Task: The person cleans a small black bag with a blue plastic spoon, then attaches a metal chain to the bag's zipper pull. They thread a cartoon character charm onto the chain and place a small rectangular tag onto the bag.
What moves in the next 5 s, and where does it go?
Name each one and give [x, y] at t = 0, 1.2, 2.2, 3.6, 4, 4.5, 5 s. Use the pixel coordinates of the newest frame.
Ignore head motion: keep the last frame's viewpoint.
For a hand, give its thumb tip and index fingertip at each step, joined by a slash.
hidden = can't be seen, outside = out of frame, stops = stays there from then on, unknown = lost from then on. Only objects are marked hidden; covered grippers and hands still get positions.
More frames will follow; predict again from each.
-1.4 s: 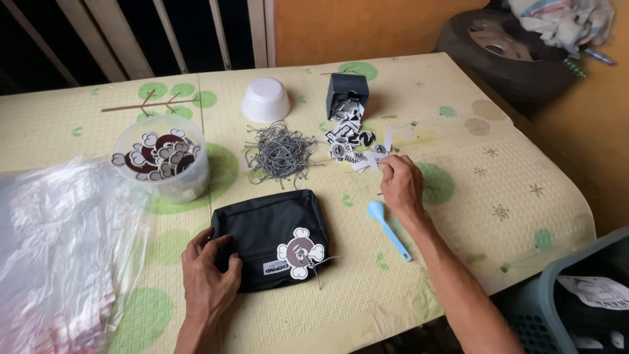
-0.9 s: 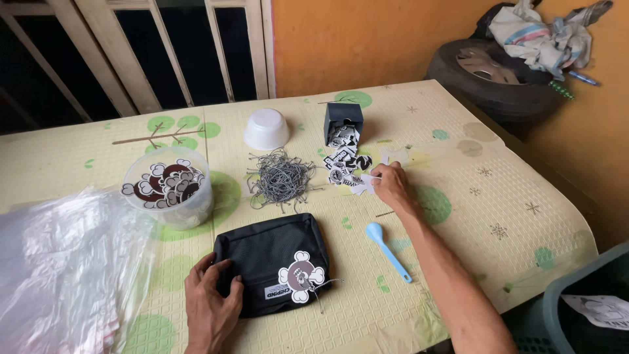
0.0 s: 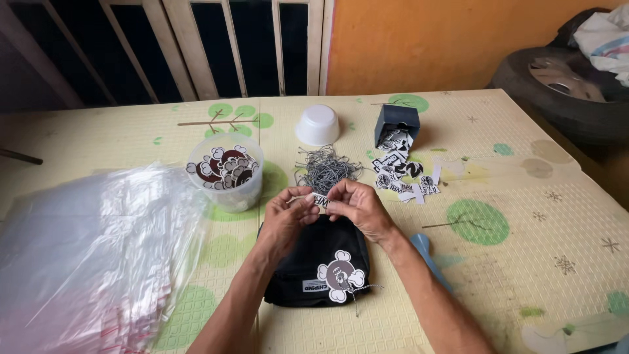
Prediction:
small black zippered bag: [314, 261] [314, 261] [311, 259] [332, 260] [332, 259] [335, 265] [342, 279]
white rectangular NAWRI tag: [320, 200] [306, 230] [297, 280] stops
clear plastic zip bag: hidden hidden hidden [108, 292] [144, 296] [189, 320] [247, 290]
left hand: [312, 195]/[310, 192] [299, 221]/[298, 221] [264, 251]/[266, 239] [104, 240]/[91, 260] [167, 247]/[151, 240] [206, 285]/[210, 284] [264, 243]/[258, 231]
right hand: [324, 205]/[326, 197] [322, 228]/[318, 222] [359, 245]/[363, 227] [375, 254]/[381, 239] [376, 253]/[381, 238] [378, 261]/[384, 241] [370, 248]/[387, 229]

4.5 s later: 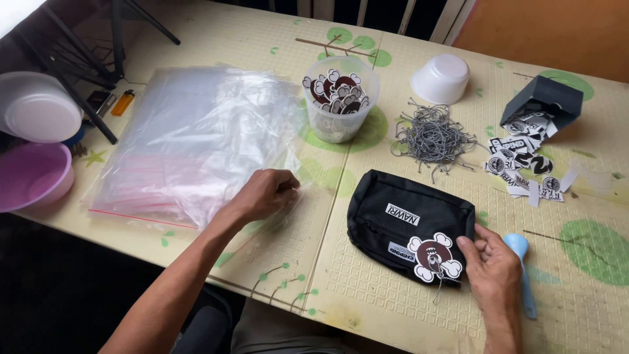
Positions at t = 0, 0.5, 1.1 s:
small black zippered bag: [411, 226] [421, 241] [421, 241]
clear plastic zip bag: [270, 216] [324, 213] [343, 214]
left hand: [292, 194]/[294, 194] [353, 177]/[351, 164] [361, 174]/[369, 164]
right hand: [461, 241]/[476, 224] [466, 224]/[495, 211] [383, 162]/[388, 152]

